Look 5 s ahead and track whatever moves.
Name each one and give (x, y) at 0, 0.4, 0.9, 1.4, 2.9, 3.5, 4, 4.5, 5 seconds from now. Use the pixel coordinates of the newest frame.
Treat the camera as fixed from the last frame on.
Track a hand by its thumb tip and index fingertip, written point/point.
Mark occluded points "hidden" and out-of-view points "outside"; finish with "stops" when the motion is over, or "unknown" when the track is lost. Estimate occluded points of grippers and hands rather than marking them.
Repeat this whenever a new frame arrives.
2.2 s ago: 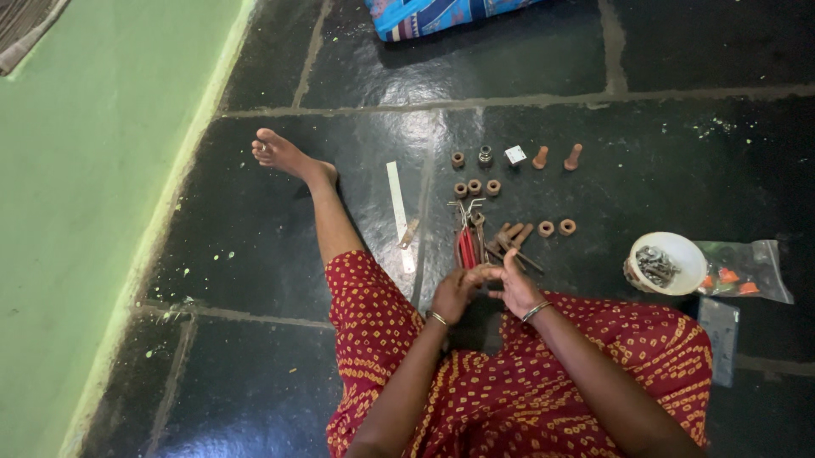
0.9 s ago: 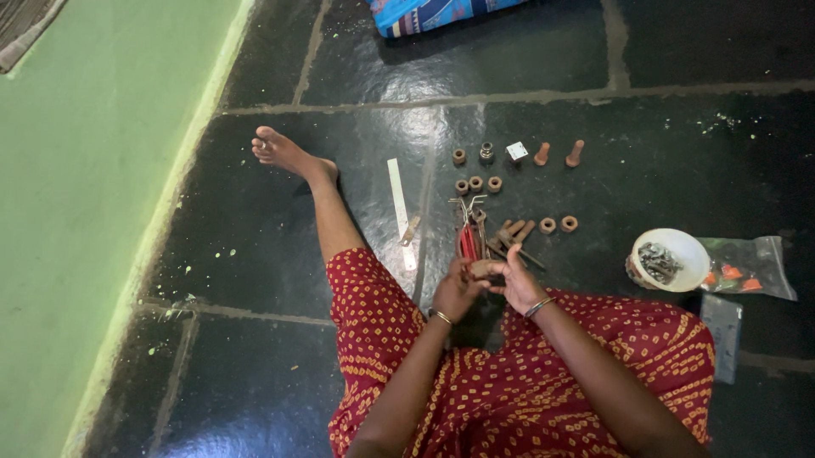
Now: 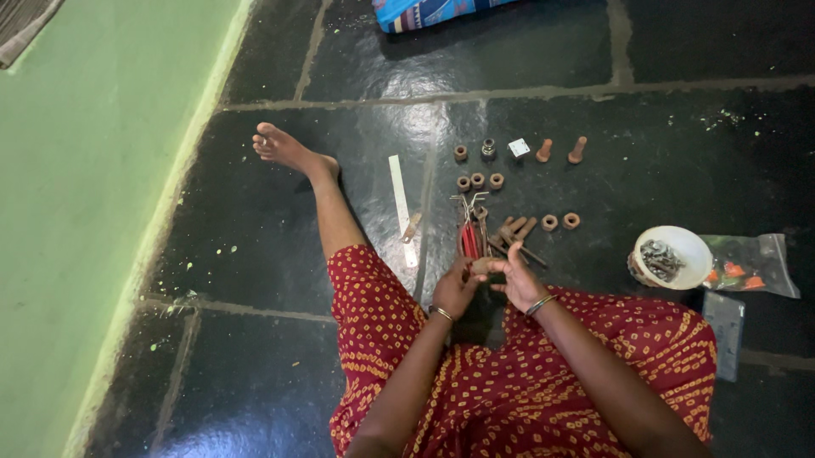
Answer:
rusty hex nut: (479, 266) (479, 271) (478, 268) (477, 266) (476, 267) (479, 267) (478, 268) (528, 232) (559, 244)
left hand: (483, 276)/(471, 261) (475, 265)/(475, 269) (485, 277)/(467, 262) (479, 273)/(464, 257) (485, 286)/(463, 261) (484, 281)/(466, 261) (471, 266)/(471, 272) (476, 275)/(471, 275) (477, 276)/(474, 280)
right hand: (521, 243)/(481, 264) (519, 247)/(477, 271) (518, 245)/(477, 270) (519, 245)/(478, 266) (519, 246)/(479, 264) (521, 245)/(479, 266) (519, 246)/(476, 269) (548, 202)/(533, 230) (562, 213)/(565, 243)

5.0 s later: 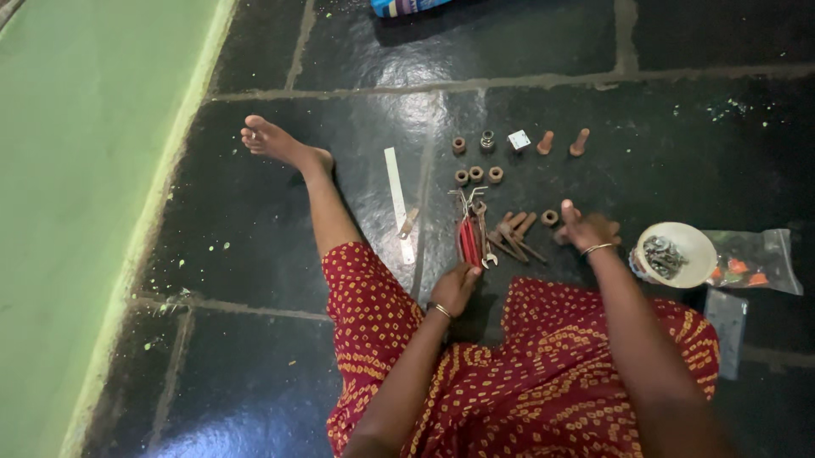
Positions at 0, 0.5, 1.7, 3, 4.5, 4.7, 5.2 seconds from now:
rusty hex nut: (495, 174) (495, 174) (495, 174) (484, 259) (473, 265) stops
left hand: (477, 269)/(475, 273) (478, 271)/(475, 273) (482, 276)/(477, 274) (484, 272)/(469, 241) (476, 270)/(470, 259) stops
right hand: (565, 204)/(568, 234) (592, 192)/(575, 223) (551, 233)/(555, 226) (500, 244)/(496, 251) (524, 235)/(479, 258) (524, 235)/(479, 259) (523, 237)/(475, 265)

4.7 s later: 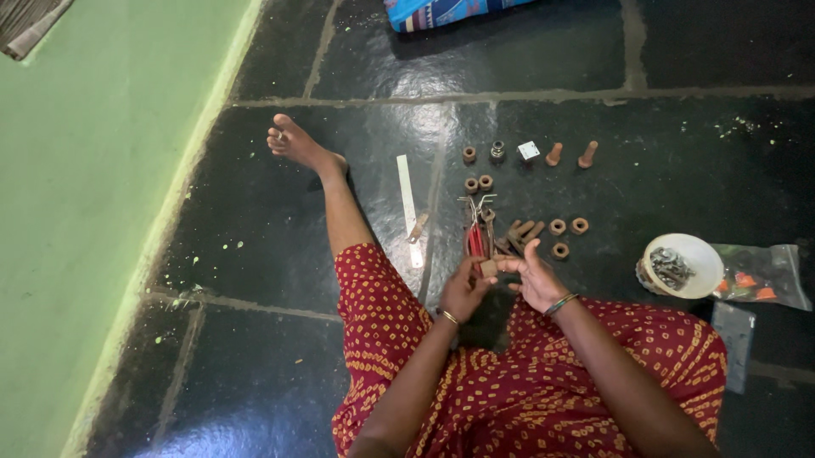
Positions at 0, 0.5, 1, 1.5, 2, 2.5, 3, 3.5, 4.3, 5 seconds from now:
left hand: (493, 280)/(481, 263) (490, 272)/(483, 262) (492, 279)/(478, 265) (495, 292)/(476, 261) (493, 276)/(486, 267) (497, 289)/(476, 259) (492, 276)/(482, 267) (493, 281)/(482, 265) (474, 267)/(490, 276) (487, 276)/(478, 261)
right hand: (538, 240)/(492, 263) (537, 242)/(488, 269) (538, 243)/(487, 268) (538, 242)/(489, 268) (537, 243)/(490, 268) (538, 242)/(490, 265) (540, 243)/(490, 271) (538, 243)/(490, 270) (512, 267)/(495, 296) (544, 242)/(501, 274)

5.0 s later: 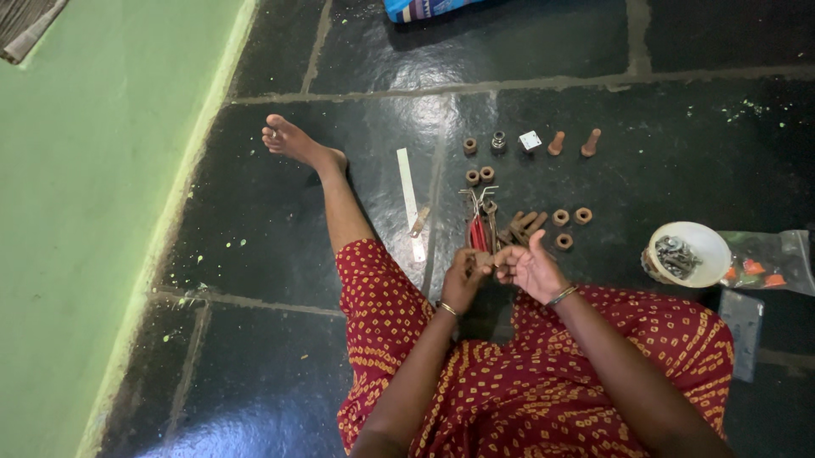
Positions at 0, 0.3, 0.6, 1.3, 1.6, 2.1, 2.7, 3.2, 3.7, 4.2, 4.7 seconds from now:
rusty hex nut: (484, 261) (482, 261) (482, 261) (484, 260) (484, 265) (561, 229) (566, 268) (574, 262) (582, 255) hidden hidden
left hand: (487, 267)/(477, 252) (491, 271)/(479, 253) (485, 269)/(477, 252) (487, 267)/(478, 251) (475, 261)/(481, 268) (480, 267)/(486, 279) (486, 270)/(487, 279) (484, 273)/(486, 280) (490, 277)/(486, 280) (496, 285)/(492, 283) (506, 294)/(495, 292)
right hand: (543, 231)/(501, 264) (542, 232)/(501, 265) (544, 232)/(503, 264) (545, 230)/(503, 262) (536, 235)/(499, 269) (569, 197)/(561, 235) (567, 241)/(585, 250) (575, 267)/(582, 256) (585, 246)/(592, 237) (545, 231)/(550, 224) (503, 188)/(490, 184)

